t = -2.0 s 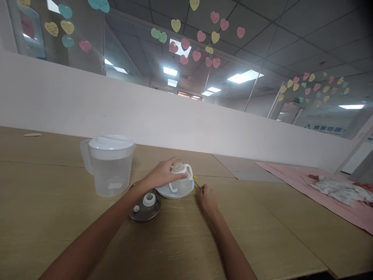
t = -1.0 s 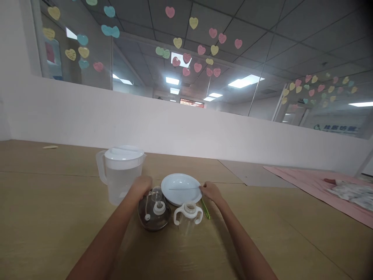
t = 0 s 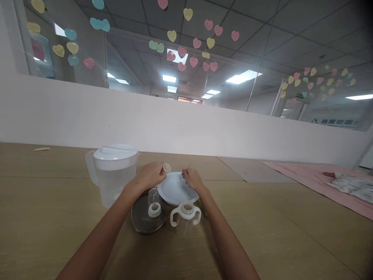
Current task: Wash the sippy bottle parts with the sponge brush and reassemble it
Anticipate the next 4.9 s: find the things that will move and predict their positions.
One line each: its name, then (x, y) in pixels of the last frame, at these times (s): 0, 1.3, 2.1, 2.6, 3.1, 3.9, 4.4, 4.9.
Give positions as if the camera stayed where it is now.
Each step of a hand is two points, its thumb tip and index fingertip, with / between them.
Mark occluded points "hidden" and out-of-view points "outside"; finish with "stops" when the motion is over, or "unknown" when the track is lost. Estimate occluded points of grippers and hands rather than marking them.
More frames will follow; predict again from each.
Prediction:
thin wire straw brush: (180, 178) (192, 154) (186, 161) (187, 174) (188, 183) (181, 191) hidden hidden
clear straw with weighted ball and disc: (166, 169) (176, 166) (181, 166) (185, 171) (177, 173) (177, 172) (180, 180) (177, 197)
left hand: (165, 173)/(161, 176) (177, 166)/(179, 173) (182, 168)/(184, 172) (184, 173)/(184, 178) (178, 172)/(179, 175) (183, 174)/(181, 174) (169, 191)/(162, 193) (157, 206)/(157, 202)
right hand: (184, 169)/(183, 177) (187, 156)/(181, 163) (189, 158)/(181, 162) (216, 150)/(208, 152) (202, 169)/(202, 169) (182, 177)/(177, 172) (181, 177)/(179, 177) (180, 199)/(179, 198)

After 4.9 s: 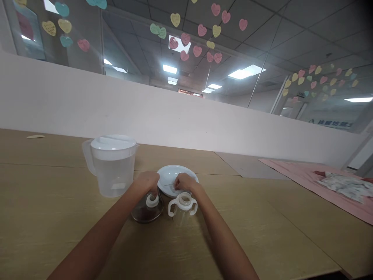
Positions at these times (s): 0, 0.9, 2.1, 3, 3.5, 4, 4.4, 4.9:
clear straw with weighted ball and disc: (174, 189) (183, 180) (185, 205) (185, 205) (185, 205) hidden hidden hidden
white screw collar with nipple: (152, 201) (150, 192) (182, 160) (189, 159) (199, 167) (201, 185) (190, 190) (184, 193)
left hand: (155, 197)/(155, 193) (148, 189)/(152, 190) (179, 155)/(179, 162) (185, 170)/(185, 163) (186, 202)/(186, 199) (191, 199)/(187, 197) (187, 199)/(187, 185) (177, 212)/(182, 194)
right hand: (178, 191)/(177, 190) (178, 175)/(175, 180) (176, 166)/(171, 147) (183, 159)/(186, 158) (194, 162)/(198, 164) (200, 183)/(198, 183) (195, 189)/(191, 188) (191, 190)/(187, 192)

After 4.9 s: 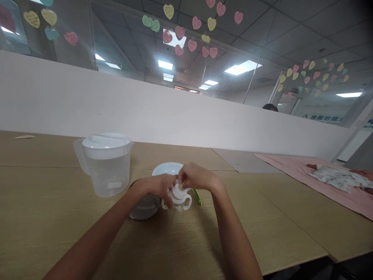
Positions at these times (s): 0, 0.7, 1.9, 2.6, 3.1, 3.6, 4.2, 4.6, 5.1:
clear dome bottle cap: (147, 190) (147, 190) (147, 190) (147, 190) (147, 190) (143, 171) (177, 185) stops
left hand: (172, 209)/(178, 191) (171, 210)/(175, 198) (170, 209)/(175, 197) (172, 210)/(174, 197) (157, 185)/(163, 170) (150, 176)/(149, 174) (180, 192)/(183, 182) (181, 193)/(182, 184) (174, 199)/(180, 179)
right hand: (187, 187)/(182, 188) (184, 188)/(177, 189) (174, 186)/(183, 189) (175, 197)/(181, 189) (175, 197)/(179, 188) (175, 198)/(181, 185) (175, 199)/(187, 178) stops

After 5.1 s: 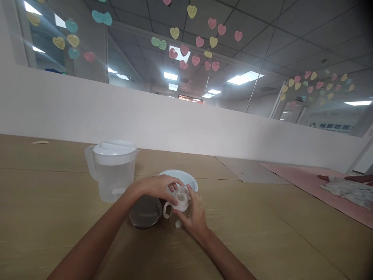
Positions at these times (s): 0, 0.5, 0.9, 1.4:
clear dome bottle cap: (182, 194) (182, 193) (184, 193) (206, 183)
left hand: (177, 206)/(183, 187) (175, 213)/(184, 194) (177, 216)/(181, 197) (177, 218)/(183, 199)
right hand: (176, 209)/(189, 185) (182, 205)/(188, 186) (183, 201)/(186, 187) (200, 192)/(210, 180)

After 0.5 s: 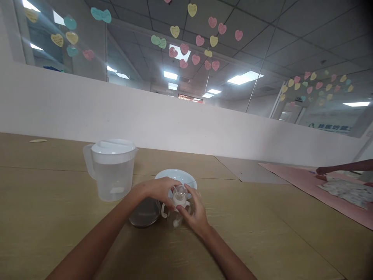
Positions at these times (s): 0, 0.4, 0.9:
clear dome bottle cap: (181, 193) (183, 193) (204, 183)
right hand: (181, 205)/(187, 185) (182, 200)/(185, 187) (198, 192)/(209, 179)

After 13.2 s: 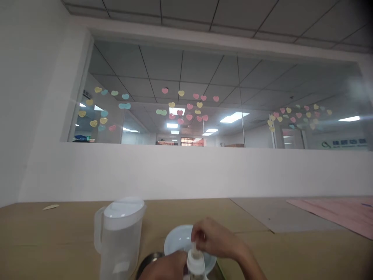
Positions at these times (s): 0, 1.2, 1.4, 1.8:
clear sippy bottle with white handles: (197, 276) outside stops
white screw collar with nipple: (196, 259) (210, 207) (206, 210) (192, 217)
left hand: outside/(198, 276) (196, 251)/(194, 258) (195, 250)/(196, 238) (200, 222)/(198, 207)
right hand: (203, 245)/(194, 246) (217, 201)/(214, 195) (211, 206)/(207, 200) (195, 213)/(193, 206)

